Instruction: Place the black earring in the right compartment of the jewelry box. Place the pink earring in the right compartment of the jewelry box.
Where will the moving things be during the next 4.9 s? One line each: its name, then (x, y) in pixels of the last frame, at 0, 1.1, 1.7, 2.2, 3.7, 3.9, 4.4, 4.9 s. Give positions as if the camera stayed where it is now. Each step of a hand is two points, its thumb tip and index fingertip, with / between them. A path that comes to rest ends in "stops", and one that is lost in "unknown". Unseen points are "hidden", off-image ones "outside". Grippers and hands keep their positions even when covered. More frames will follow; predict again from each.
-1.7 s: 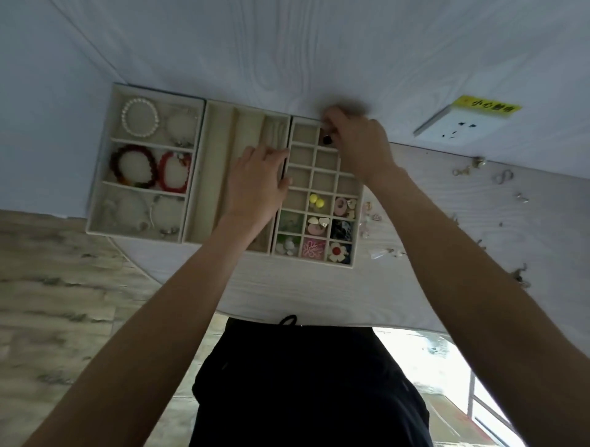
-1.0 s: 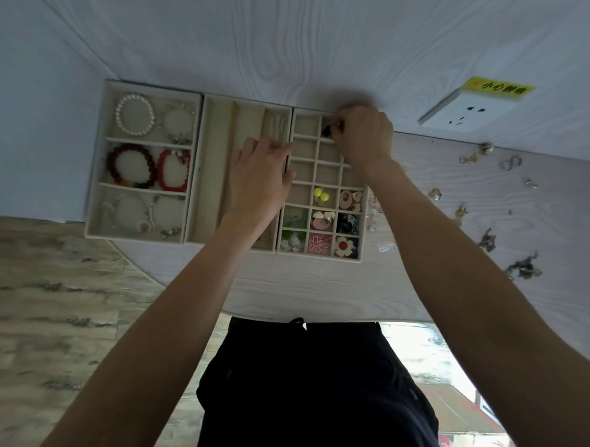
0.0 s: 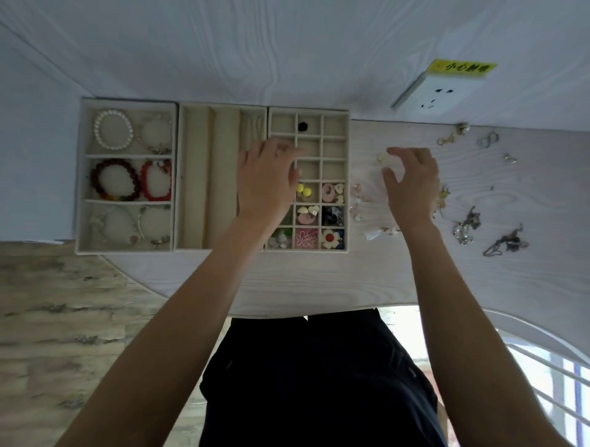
small dark and gold earring: (381, 159) (379, 159) (357, 140) (331, 126) (329, 133) stops
left hand: (296, 165)/(296, 145) (290, 176)/(291, 161) (290, 176)/(291, 159) (289, 176)/(291, 161) (290, 174)/(290, 157) (307, 169)/(307, 152) (384, 239)/(390, 225) (373, 241)/(389, 221)
right hand: (388, 168)/(390, 151) (389, 160)/(383, 157) (363, 141)/(358, 138) (335, 120)/(328, 121) (343, 119)/(339, 120) (406, 133)/(399, 134) (427, 239)/(431, 213) (431, 237)/(428, 221)

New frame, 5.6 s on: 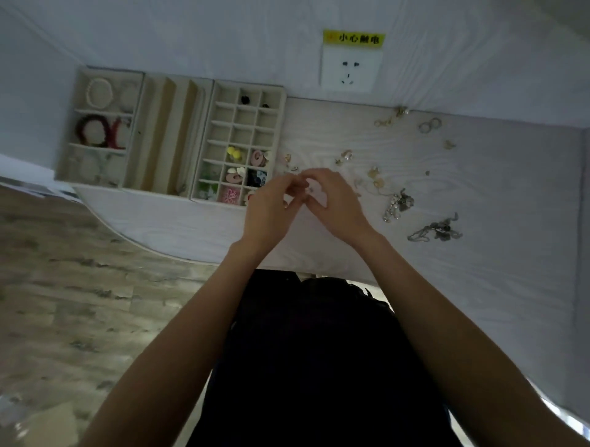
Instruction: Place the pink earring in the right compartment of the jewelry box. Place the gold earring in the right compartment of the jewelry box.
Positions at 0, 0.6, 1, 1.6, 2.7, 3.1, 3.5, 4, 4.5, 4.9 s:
white and gold drop earring: (299, 191) (259, 132) (261, 140) stops
thin gold drop earring: hidden hidden hidden hidden (352, 197) (337, 195) (329, 191) (329, 180) (280, 143) (268, 133)
left hand: (304, 191)/(304, 185) (253, 132)/(250, 128) (244, 140)/(246, 138) (247, 148)/(250, 143) (346, 202)/(356, 182) (330, 194)/(339, 180) (321, 192)/(327, 186) (327, 183)/(325, 178) (269, 154)/(266, 148) (262, 143)/(262, 141)
right hand: (302, 194)/(299, 182) (263, 129)/(264, 131) (276, 129)/(273, 127) (270, 141)/(272, 146) (387, 210)/(391, 191) (388, 191)/(391, 174) (381, 174)/(377, 171) (340, 189)/(327, 166) (297, 136)/(293, 134) (280, 118)/(279, 114)

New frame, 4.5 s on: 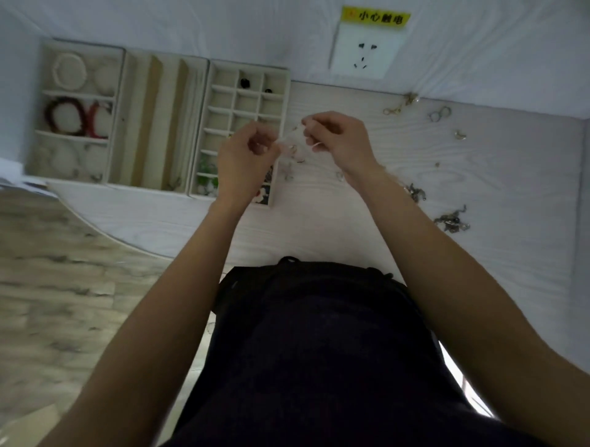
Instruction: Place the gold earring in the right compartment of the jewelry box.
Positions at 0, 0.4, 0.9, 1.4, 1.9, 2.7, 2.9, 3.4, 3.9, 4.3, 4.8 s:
thin gold drop earring: (291, 135) (275, 122) (267, 120) (270, 125) (269, 128) (273, 125) (273, 125) (273, 125) hidden hidden hidden
gold pearl earring: (356, 145) (356, 145) (356, 145) (356, 145) (356, 145) (356, 145) (349, 151) (340, 150) (267, 121) (237, 124) (242, 122)
left hand: (279, 146)/(275, 139) (269, 134)/(267, 131) (266, 128)/(261, 135) (236, 134)/(240, 125) (257, 134)/(264, 130) (288, 176)/(288, 152) (275, 173)/(280, 149) (275, 173)/(273, 146) (219, 145)/(217, 134) (193, 142)/(190, 129) (193, 143)/(191, 129)
right hand: (310, 126)/(305, 124) (288, 105)/(286, 102) (270, 109)/(267, 107) (287, 93)/(277, 87) (290, 132)/(282, 128) (356, 148)/(365, 136) (345, 152)/(348, 147) (346, 146)/(339, 144) (270, 125)/(265, 119) (245, 118)/(239, 116) (246, 121)/(246, 116)

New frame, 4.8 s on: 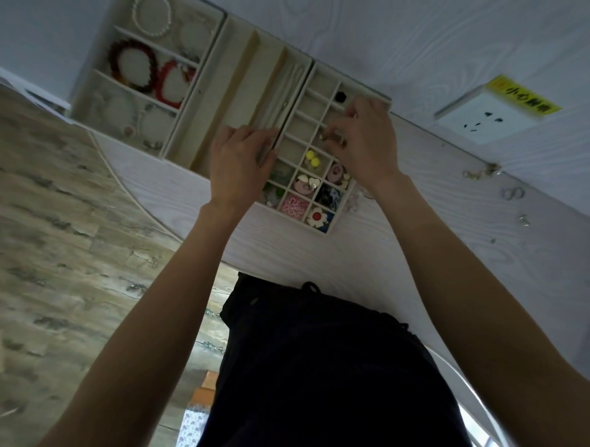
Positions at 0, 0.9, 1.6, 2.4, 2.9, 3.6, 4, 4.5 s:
right hand: (330, 138)/(331, 133) (317, 138)/(323, 140) (331, 137)/(324, 129) (323, 130)/(327, 131) (330, 132)/(334, 133) (322, 142)/(320, 140) (326, 134)/(324, 130) (329, 131)/(328, 131)

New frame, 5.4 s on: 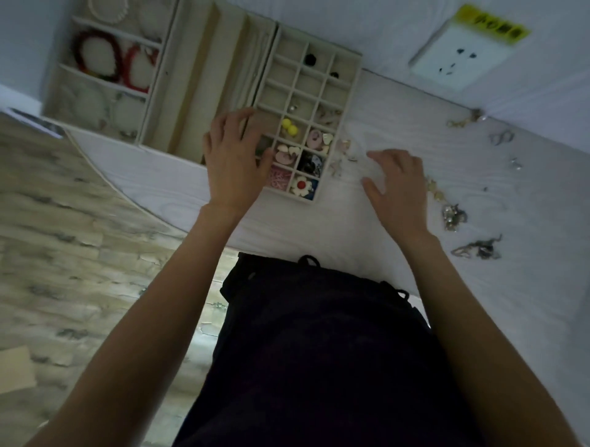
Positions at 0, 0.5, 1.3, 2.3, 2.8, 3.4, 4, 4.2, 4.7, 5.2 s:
pink and gold drop earring: (351, 159) (361, 164) (273, 111) (267, 124) (271, 121) (271, 119) (261, 122) stops
left hand: (267, 150)/(260, 127) (269, 149)/(252, 113) (265, 128)/(261, 106) (252, 135)/(261, 120) (261, 122)/(256, 122) (270, 110)/(250, 108) (248, 122)/(249, 118) (250, 134)/(258, 127) (254, 136)/(262, 128) (261, 140)/(251, 133)
right hand: (367, 177)/(371, 156) (365, 164)/(365, 161) (277, 107)/(273, 106) (280, 121)/(279, 126) (287, 120)/(283, 124) (288, 120)/(282, 123) (275, 124)/(272, 130) (277, 125)/(275, 129) (362, 139)/(351, 134) (335, 161)/(344, 153)

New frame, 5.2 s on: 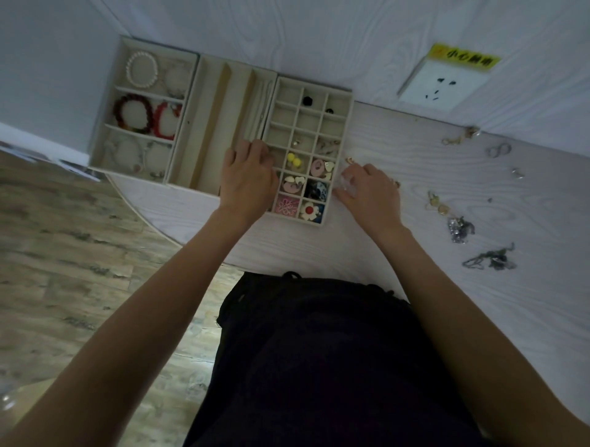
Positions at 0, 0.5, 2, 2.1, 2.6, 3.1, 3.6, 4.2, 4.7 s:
pink and gold drop earring: (345, 185) (310, 156) (273, 158) stops
left hand: (269, 171)/(261, 166) (253, 162)/(247, 148) (259, 162)/(260, 162) (260, 163)/(260, 163) (256, 160)/(262, 152) (257, 159)/(261, 153) (258, 165)/(261, 159) (383, 188)/(383, 172) (376, 185)/(372, 183)
right hand: (338, 184)/(346, 176) (309, 149)/(307, 148) (292, 167)/(289, 165) (291, 166)/(286, 165) (293, 164)/(289, 161) (296, 165)/(287, 158) (294, 181)/(285, 166) (402, 210)/(405, 193) (381, 205)/(389, 187)

